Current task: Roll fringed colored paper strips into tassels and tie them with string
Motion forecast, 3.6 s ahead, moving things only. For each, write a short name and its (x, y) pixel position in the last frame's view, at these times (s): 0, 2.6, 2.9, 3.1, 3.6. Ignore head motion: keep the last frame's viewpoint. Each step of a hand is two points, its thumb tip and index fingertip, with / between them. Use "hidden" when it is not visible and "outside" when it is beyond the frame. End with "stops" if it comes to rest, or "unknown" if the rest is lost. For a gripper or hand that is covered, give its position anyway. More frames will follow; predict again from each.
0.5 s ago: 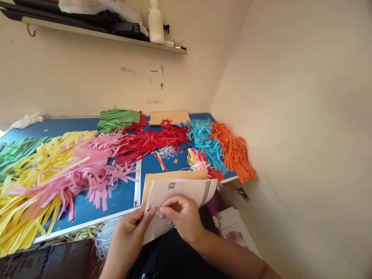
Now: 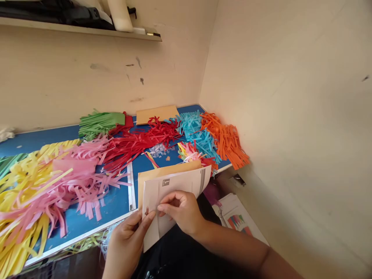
white envelope printed with tassel picture: (171, 194) (132, 188) (139, 182) (141, 180) (144, 180)
glossy brown paper sheet: (163, 172) hidden (58, 173) (92, 182) (92, 182)
right hand: (156, 207)/(160, 206) (166, 204)/(160, 209) (162, 207)/(157, 204) (160, 207)/(157, 206) (178, 170)/(176, 157)

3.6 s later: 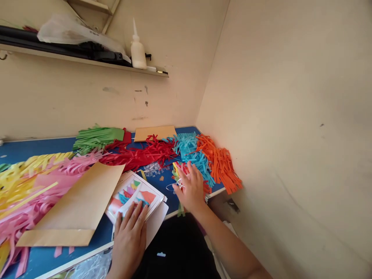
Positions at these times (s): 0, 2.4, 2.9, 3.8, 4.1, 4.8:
white envelope printed with tassel picture: (137, 203) (166, 246) (150, 217) (152, 226) (152, 233) (153, 231)
multicolored tassel bundle with white string: (185, 177) hidden (171, 191) (155, 208) (152, 207) hidden
left hand: (142, 223)/(148, 208) (144, 227)/(144, 221) unknown

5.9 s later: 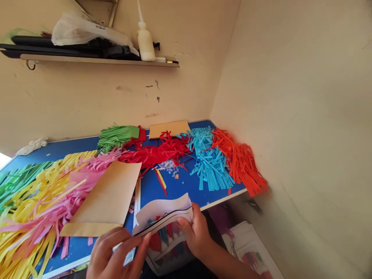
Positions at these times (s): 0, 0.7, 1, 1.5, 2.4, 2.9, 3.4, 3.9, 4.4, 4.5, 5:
white envelope printed with tassel picture: (167, 235) (173, 230) (173, 226) (171, 228) (167, 229) (167, 232) (168, 232) (163, 244) (165, 247) (166, 246) (175, 246)
multicolored tassel bundle with white string: hidden (169, 205) (168, 202) (169, 207) (165, 211) (165, 220) (165, 220) hidden hidden hidden hidden
left hand: (151, 232)/(145, 229) (142, 214)/(148, 208) (147, 206)/(149, 201) (146, 210)/(149, 206) (141, 217)/(146, 210) (154, 219)/(154, 211) (156, 220)/(157, 215) (148, 230)/(144, 220) (146, 229)/(146, 223) (147, 228)/(148, 222) (176, 222)/(165, 214)
right hand: (180, 218)/(182, 205) (186, 214)/(188, 199) (186, 212)/(187, 199) (186, 201)/(183, 196) (181, 204)/(176, 202) (177, 209)/(175, 200) (170, 210)/(167, 208) (153, 223)/(152, 222) (154, 226)/(156, 223) (155, 226)/(159, 224) (170, 215)/(170, 215)

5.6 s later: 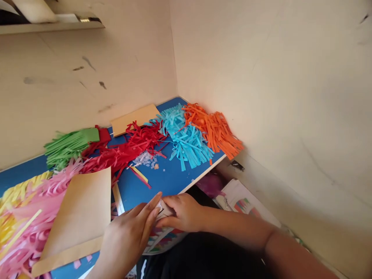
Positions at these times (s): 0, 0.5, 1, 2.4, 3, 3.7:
white envelope printed with tassel picture: (162, 234) (161, 234) (158, 237) (138, 250) (122, 244) (122, 244)
glossy brown paper sheet: (80, 219) (80, 219) (80, 219) (80, 219) (80, 219) outside
left hand: (156, 213)/(162, 193) (156, 221)/(161, 204) (153, 223)/(162, 210) (122, 249)/(125, 244) outside/(40, 268) outside
right hand: (153, 228)/(167, 213) (153, 231)/(162, 216) (155, 236)/(153, 202) (158, 217)/(155, 217) (159, 197)/(152, 185) (70, 272)/(37, 219)

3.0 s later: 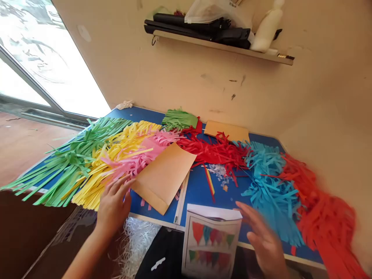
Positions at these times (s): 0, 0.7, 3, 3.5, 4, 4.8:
white envelope printed with tassel picture: (210, 242) (210, 242) (210, 242) (210, 242) (215, 246) (223, 267)
glossy brown paper sheet: (164, 176) (168, 179) outside (161, 198) (149, 152) (161, 158)
left hand: (134, 193)/(141, 181) (134, 221)/(147, 202) (206, 253)/(192, 267) unknown
right hand: (246, 229)/(240, 209) (250, 268)/(312, 226) (220, 255)/(208, 244) (277, 254)/(265, 226) (232, 220)/(252, 184) outside/(266, 211)

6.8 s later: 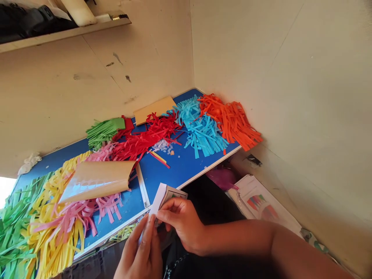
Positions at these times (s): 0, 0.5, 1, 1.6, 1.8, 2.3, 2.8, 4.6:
white envelope printed with tassel picture: (166, 213) (166, 213) (160, 223) (161, 227) (142, 245) hidden hidden hidden
glossy brown paper sheet: (98, 180) (98, 180) (98, 180) (98, 180) (98, 180) (98, 180) (98, 180) (166, 195)
left hand: (149, 234)/(157, 218) (153, 236)/(157, 219) (142, 230)/(140, 217) (143, 238)/(142, 240) outside unknown
right hand: (155, 214)/(160, 216) (152, 219)/(159, 218) (151, 207)/(153, 194) (150, 229)/(149, 215) (155, 224)/(152, 203) unknown

